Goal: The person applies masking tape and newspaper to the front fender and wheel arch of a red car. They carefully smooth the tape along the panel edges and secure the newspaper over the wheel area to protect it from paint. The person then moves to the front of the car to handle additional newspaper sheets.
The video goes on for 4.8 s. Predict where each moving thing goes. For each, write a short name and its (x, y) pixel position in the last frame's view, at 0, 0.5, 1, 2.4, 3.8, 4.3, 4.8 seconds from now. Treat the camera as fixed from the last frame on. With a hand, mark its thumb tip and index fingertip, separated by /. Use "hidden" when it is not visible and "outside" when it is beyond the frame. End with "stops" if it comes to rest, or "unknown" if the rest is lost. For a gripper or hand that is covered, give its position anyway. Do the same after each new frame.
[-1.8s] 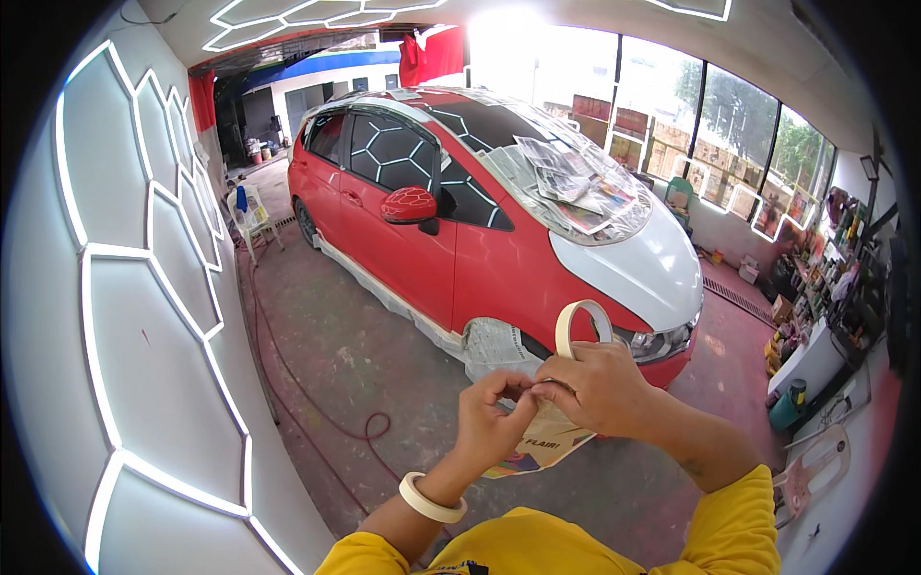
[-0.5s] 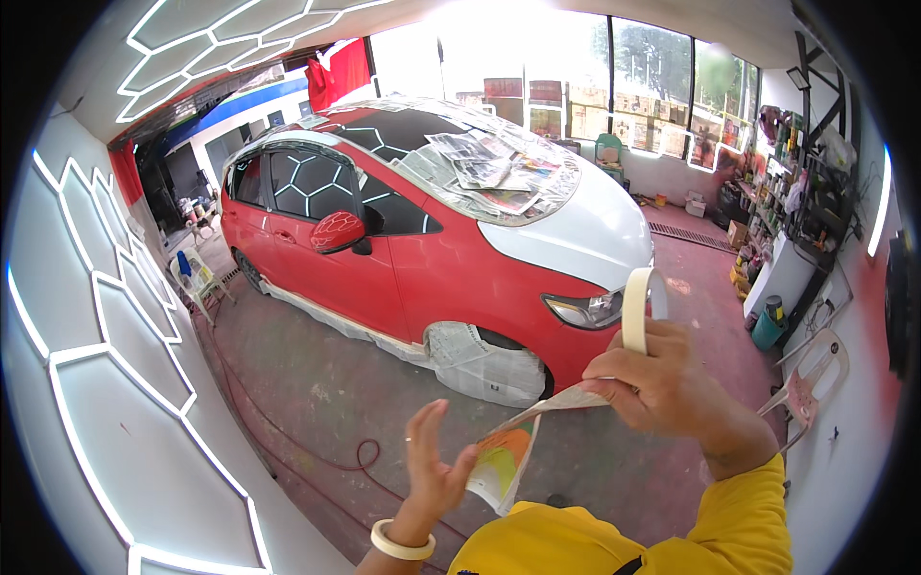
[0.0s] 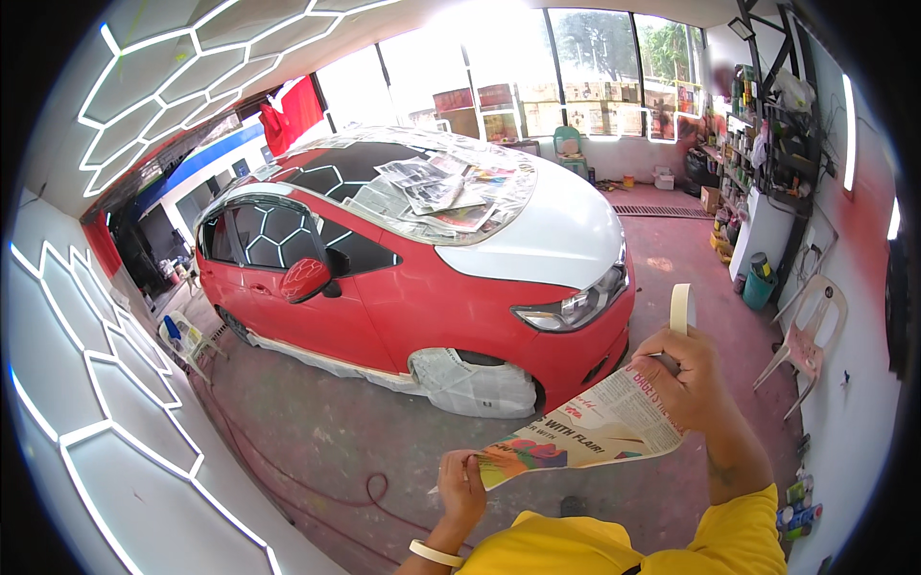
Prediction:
newspaper sheet with colorful ads: (583, 428) (454, 423) (446, 429) (405, 414) (424, 433) (408, 419) (433, 378)
roll of cream masking tape: (682, 312) (576, 360) (533, 350) (530, 354) (556, 358) (572, 332) (549, 355)
left hand: (472, 458)/(473, 454) (470, 410)/(470, 402) (486, 402)/(480, 396) (475, 416)/(472, 406) (418, 416)/(413, 406) (404, 414)/(412, 408) (494, 444)/(464, 402)
right hand: (637, 363)/(641, 359) (534, 398)/(531, 379) (504, 398)/(504, 387) (501, 409)/(498, 399) (531, 410)/(532, 402) (543, 370)/(537, 359) (461, 404)/(461, 382)

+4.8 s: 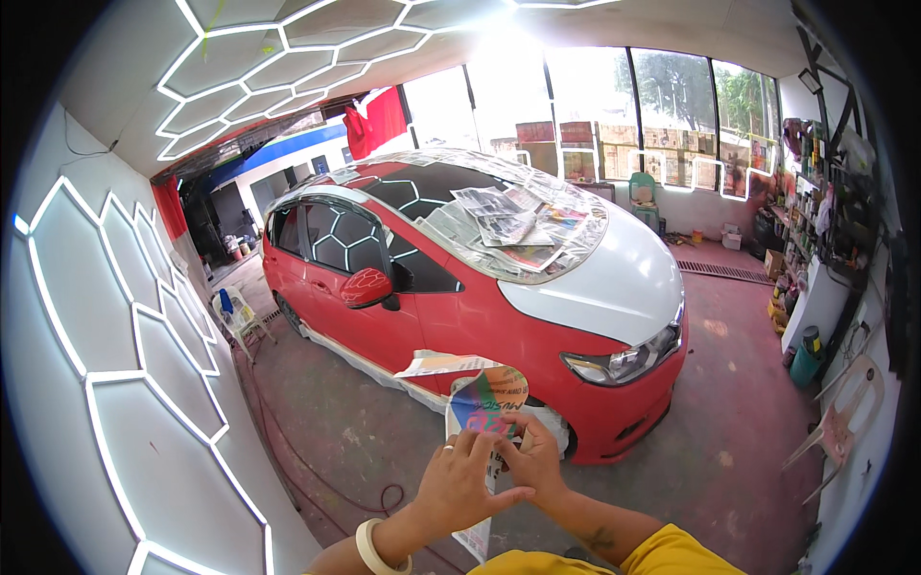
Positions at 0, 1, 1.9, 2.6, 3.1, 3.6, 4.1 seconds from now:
newspaper sheet with colorful ads: (475, 410) (464, 500) (436, 475) (419, 466) (420, 422) (490, 497) (457, 506)
roll of cream masking tape: (589, 409) (532, 442) (532, 419) (543, 440) (520, 486) (517, 479) (514, 471)
left hand: (515, 483)/(498, 438) (462, 474)/(469, 468) (455, 459)/(455, 450) (397, 422)/(399, 415) (317, 401)/(317, 404) (466, 502)/(447, 474) (408, 494)/(383, 474)
right hand: (496, 438)/(501, 418) (489, 477)/(492, 469) (493, 459)/(496, 449) (513, 476)/(513, 471) (523, 478)/(509, 467) (496, 470)/(500, 462) (484, 503)/(483, 493)

